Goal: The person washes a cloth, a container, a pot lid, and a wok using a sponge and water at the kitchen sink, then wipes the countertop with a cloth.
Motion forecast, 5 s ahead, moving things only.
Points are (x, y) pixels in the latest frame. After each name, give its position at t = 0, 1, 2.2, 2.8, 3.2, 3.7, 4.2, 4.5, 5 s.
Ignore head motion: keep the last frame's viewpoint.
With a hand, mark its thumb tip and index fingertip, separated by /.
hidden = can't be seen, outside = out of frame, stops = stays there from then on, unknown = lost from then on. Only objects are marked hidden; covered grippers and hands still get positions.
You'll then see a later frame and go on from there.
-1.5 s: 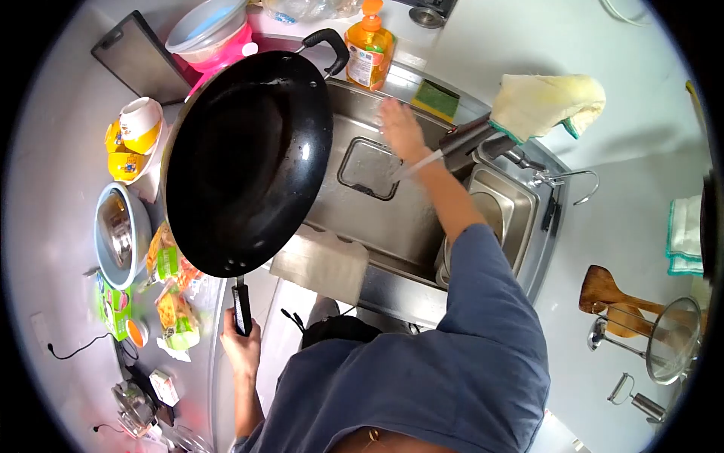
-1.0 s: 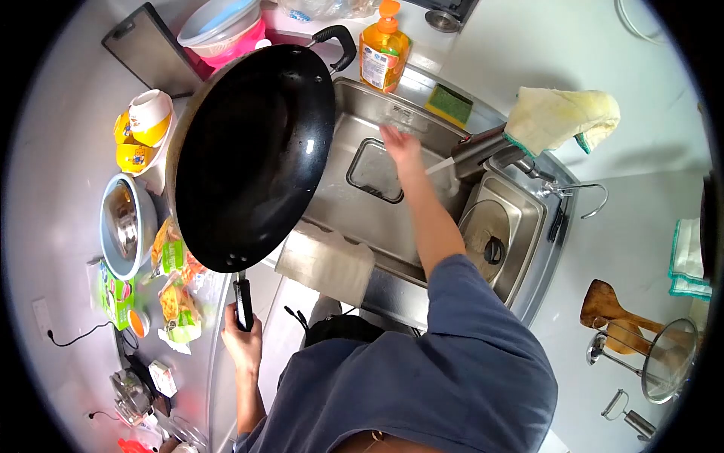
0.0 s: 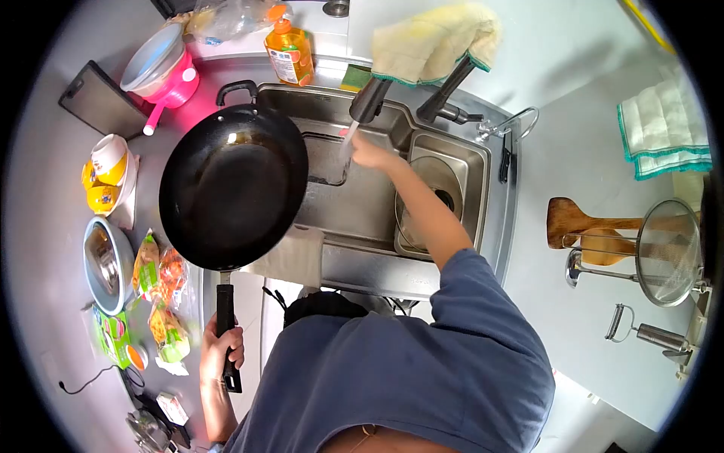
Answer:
black wok with long handle: (233, 187) (242, 180) (291, 165) (278, 156) (270, 144) stops
left hand: (239, 330)/(233, 325) (220, 346)/(220, 342) (270, 276)/(261, 279) (259, 264)/(254, 270) (248, 246)/(236, 244) (248, 241)/(233, 237) (245, 239)/(225, 229) (294, 187)/(306, 177) (360, 121)/(359, 103)
right hand: (346, 150)/(338, 133) (342, 190)/(339, 187) (368, 139)/(356, 137) (350, 137)/(340, 136) (338, 115)/(327, 116) (338, 124)/(331, 126) (435, 147)/(445, 130) (464, 128)/(471, 111) (396, 139)/(383, 139)

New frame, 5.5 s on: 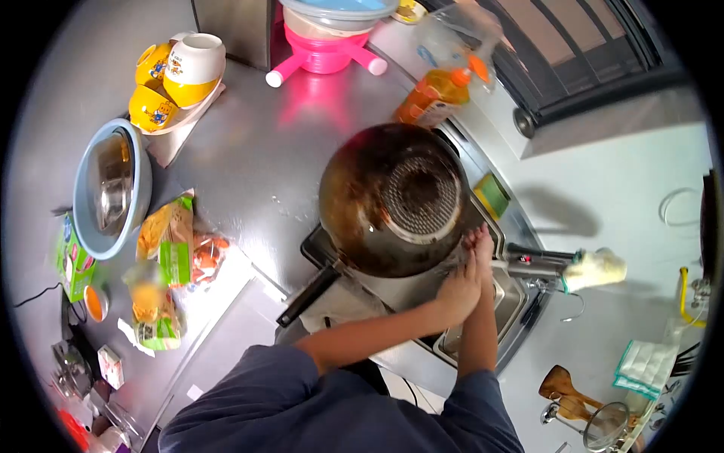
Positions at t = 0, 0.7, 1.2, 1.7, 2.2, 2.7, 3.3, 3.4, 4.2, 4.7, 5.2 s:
left hand: (474, 288)/(471, 268) (467, 297)/(475, 275) (397, 107)/(395, 119) (460, 123)/(453, 137) (497, 229)/(502, 251) (492, 250)/(491, 254) (475, 251)/(470, 236) (475, 253)/(468, 245) (452, 283)/(453, 275) (444, 311)/(448, 300) (410, 387)/(418, 366)
right hand: (484, 223)/(478, 234) (508, 242)/(494, 243) (462, 250)/(436, 244) (460, 246)/(439, 235) (446, 253)/(435, 244) (458, 264)/(449, 254) (462, 235)/(452, 224) (466, 238)/(457, 228) (538, 279)/(540, 275) (435, 289)/(439, 276) (429, 294)/(432, 271)

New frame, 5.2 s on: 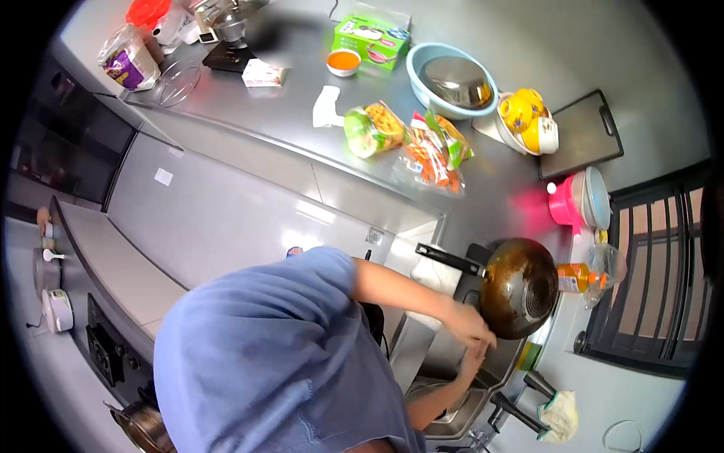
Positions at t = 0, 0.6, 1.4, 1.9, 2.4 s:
white paper wipe: (327, 108) (334, 113) (478, 341) (488, 278) (505, 199)
left hand: (475, 345)/(487, 341) (338, 131)/(331, 108) (470, 337)/(485, 327) (435, 272)/(443, 272) (253, 158)/(257, 159)
right hand: (474, 344)/(484, 338) (444, 339)/(446, 340) (478, 340)/(476, 338) (490, 280)/(495, 277) (494, 193)/(508, 197)

